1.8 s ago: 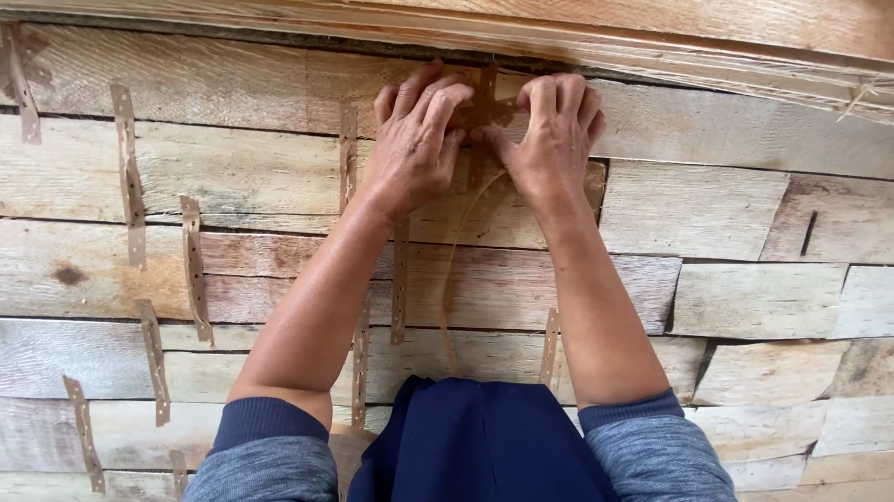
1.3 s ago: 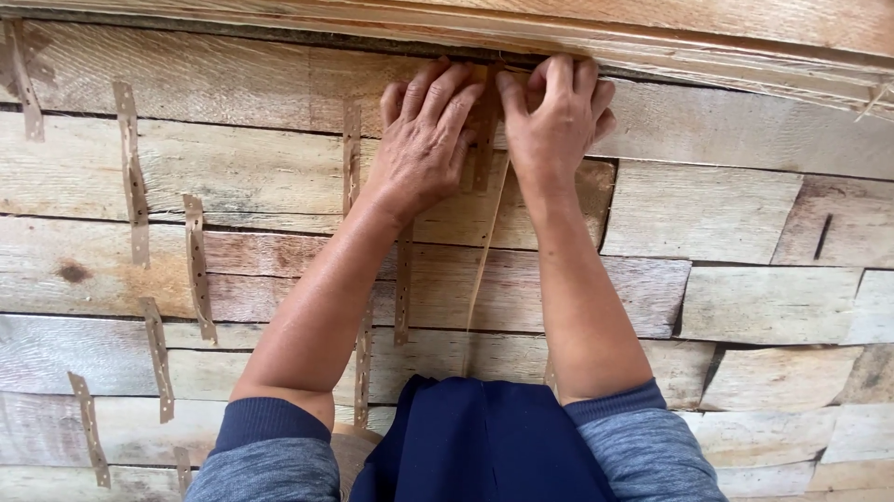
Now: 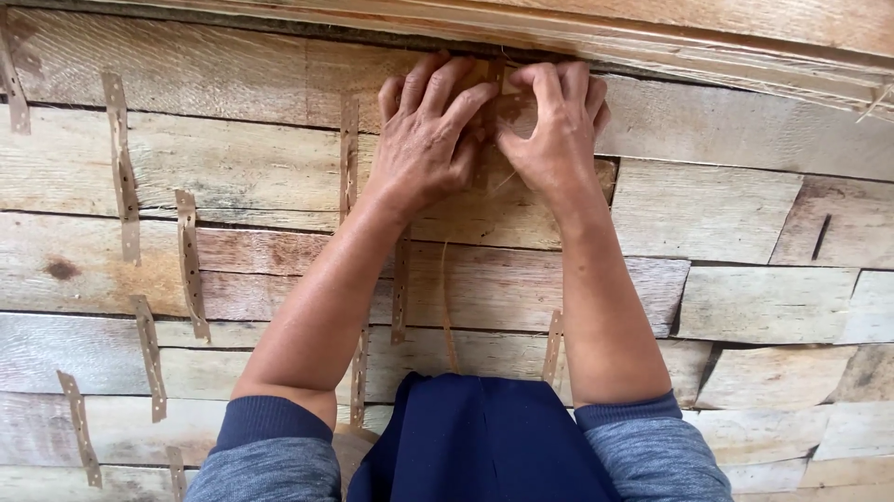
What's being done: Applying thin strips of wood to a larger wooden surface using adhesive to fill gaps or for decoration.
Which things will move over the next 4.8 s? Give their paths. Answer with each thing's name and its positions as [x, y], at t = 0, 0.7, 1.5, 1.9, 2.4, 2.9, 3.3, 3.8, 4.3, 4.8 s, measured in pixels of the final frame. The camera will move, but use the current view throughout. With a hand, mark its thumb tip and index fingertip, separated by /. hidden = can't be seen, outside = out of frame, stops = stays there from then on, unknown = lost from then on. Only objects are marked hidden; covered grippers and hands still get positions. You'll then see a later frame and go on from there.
perforated brown paper tape strip: [446, 265] [448, 270] [445, 235] [547, 262] [600, 410] [646, 420] [624, 411] outside [665, 499] [651, 385]
left hand: [471, 137]/[489, 86] [471, 130]/[480, 84] [474, 109]/[482, 83] [537, 293]/[543, 268] [582, 441]/[589, 441] [589, 453]/[588, 469] [588, 440]/[581, 453] outside outside/[640, 501] [576, 421]/[577, 431]
right hand: [503, 128]/[517, 85] [496, 119]/[508, 71] [489, 159]/[518, 94] [573, 193]/[561, 177] [599, 428]/[584, 395] [710, 405]/[750, 380] [584, 445]/[586, 401] [587, 446]/[589, 399] [695, 498]/[693, 487] [593, 445]/[585, 405]

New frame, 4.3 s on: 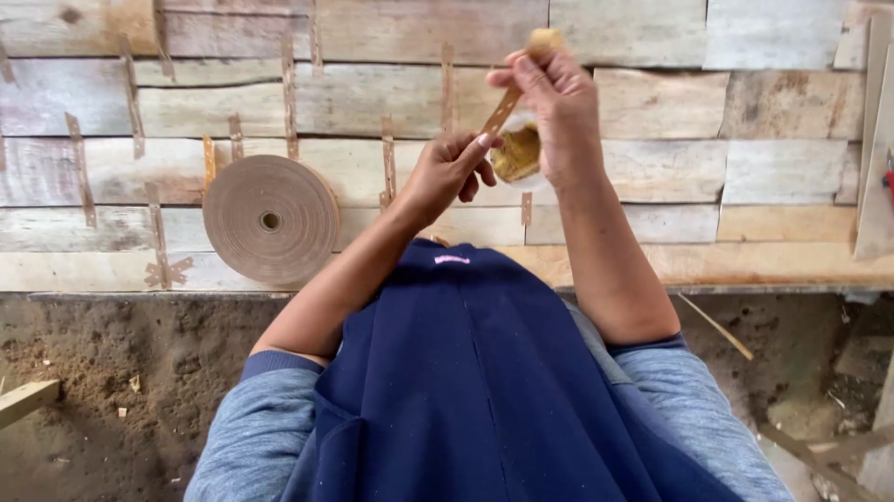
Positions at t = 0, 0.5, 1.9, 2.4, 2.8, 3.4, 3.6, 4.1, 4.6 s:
perforated brown paper tape strip: [506, 106] [547, 117] outside outside outside outside outside outside outside
left hand: [488, 140]/[503, 150] [484, 171]/[488, 185] outside outside outside outside outside outside outside
right hand: [518, 72]/[515, 62] [505, 198]/[491, 153] [470, 53]/[467, 62] [452, 38]/[453, 41] stops

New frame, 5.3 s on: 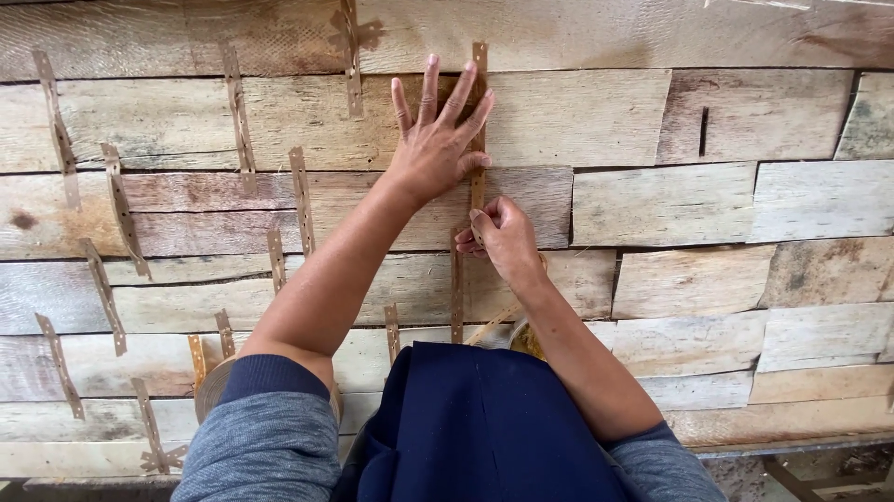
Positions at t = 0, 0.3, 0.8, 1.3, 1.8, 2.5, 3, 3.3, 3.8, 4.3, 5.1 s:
perforated brown paper tape strip: [478, 185] [477, 188] [478, 204] [500, 297] [482, 226] [485, 208] [480, 205] [466, 212] [452, 261] [564, 326] [585, 375]
left hand: [492, 156]/[488, 90] [490, 160]/[490, 112] [492, 197]/[493, 115] [489, 194]/[492, 114] [483, 188]/[467, 99] [485, 187]/[481, 100] [482, 190]/[475, 98] [484, 196]/[465, 94] [460, 215]/[477, 105] [528, 358]/[536, 360] [515, 408]/[515, 422]
right hand: [475, 214]/[476, 223] [473, 213]/[477, 221] [475, 212]/[475, 221] [441, 237]/[436, 238] [475, 102]/[535, 64] [470, 47]/[533, 35] [468, 77]/[536, 38] [487, 131]/[526, 81] [481, 200]/[514, 154] [598, 319]/[605, 306] [523, 423]/[525, 396]

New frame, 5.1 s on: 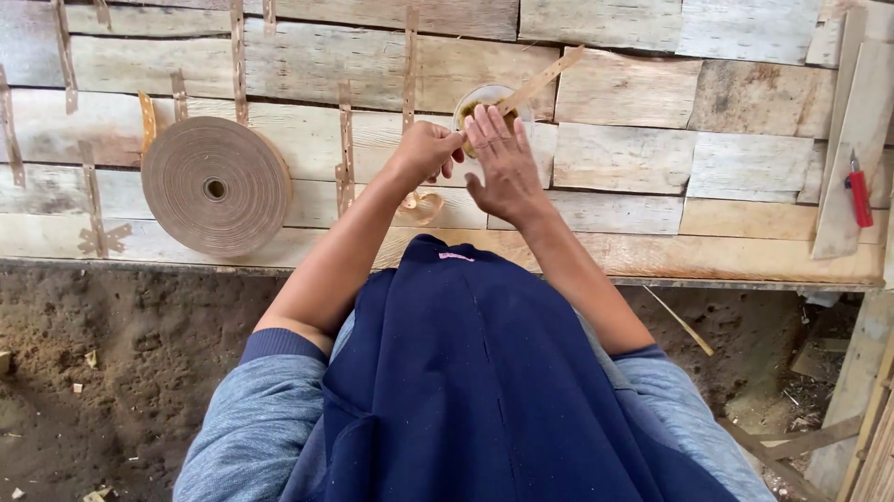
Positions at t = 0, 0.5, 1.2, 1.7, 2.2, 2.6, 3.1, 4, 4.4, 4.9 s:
perforated brown paper tape strip: [528, 89] [422, 187] [406, 121] [501, 104] [496, 26] [494, 19] [497, 24] [497, 50] [500, 51] [500, 63]
clear plastic tub with yellow sponge: [489, 117] [484, 128] [391, 163] stops
left hand: [459, 140]/[459, 161] [441, 111]/[438, 144] [405, 172]/[420, 144] [482, 73]/[518, 96] outside outside outside [506, 7]/outside [512, 18]/outside [514, 45]/outside
right hand: [469, 169]/[468, 118] [463, 162]/[463, 123] [423, 140]/[387, 148] [506, 139]/[499, 155] [503, 99]/[498, 118] [493, 88]/[488, 100] [492, 87]/[487, 99] [497, 84]/[491, 98] stops

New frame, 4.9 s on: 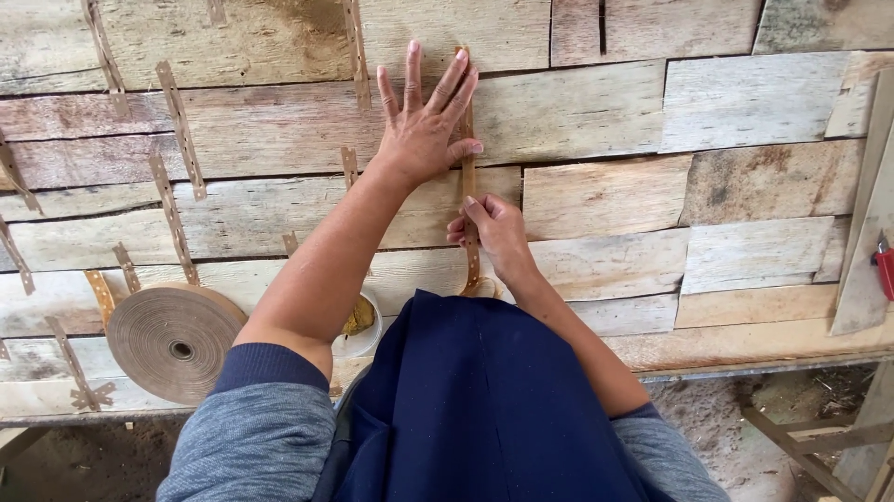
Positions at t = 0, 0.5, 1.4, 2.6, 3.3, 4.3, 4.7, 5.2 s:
perforated brown paper tape strip: [468, 174] [467, 173] [470, 186] [477, 229] [479, 161] [480, 217] [471, 226] [363, 288]
left hand: [485, 142]/[469, 68] [480, 142]/[473, 92] [485, 163]/[479, 92] [477, 177]/[453, 78] [468, 164]/[461, 73] [423, 142]/[468, 60] [479, 241]/[490, 226] [323, 337]/[333, 356]
right hand: [469, 200]/[463, 215] [470, 198]/[464, 214] [469, 196]/[463, 214] [471, 100]/[531, 48] [467, 87]/[522, 22] [464, 176]/[499, 121] [466, 226]/[453, 207] [404, 246]/[406, 230]

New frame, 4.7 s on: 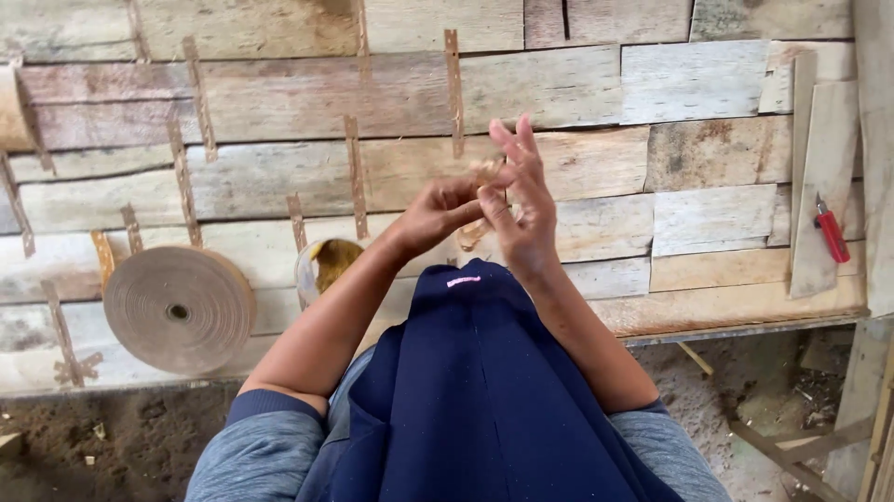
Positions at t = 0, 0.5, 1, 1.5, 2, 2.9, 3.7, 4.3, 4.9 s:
perforated brown paper tape strip: [483, 188] [373, 263] [343, 267] [315, 301] [286, 328] [469, 315] [471, 317] [468, 326] [472, 334]
left hand: [489, 207]/[499, 193] [332, 314]/[341, 335] [315, 316]/[326, 326] [260, 355]/[277, 370] [304, 390]/[327, 375] [465, 300]/[469, 298] [467, 295]/[461, 291] [477, 310]/[475, 288] [481, 323]/[475, 284]
right hand: [480, 182]/[469, 164] [416, 219]/[417, 205] [366, 285]/[351, 265] [348, 308]/[334, 271] [318, 334]/[300, 314] [478, 351]/[466, 356] [476, 351]/[468, 358] stops

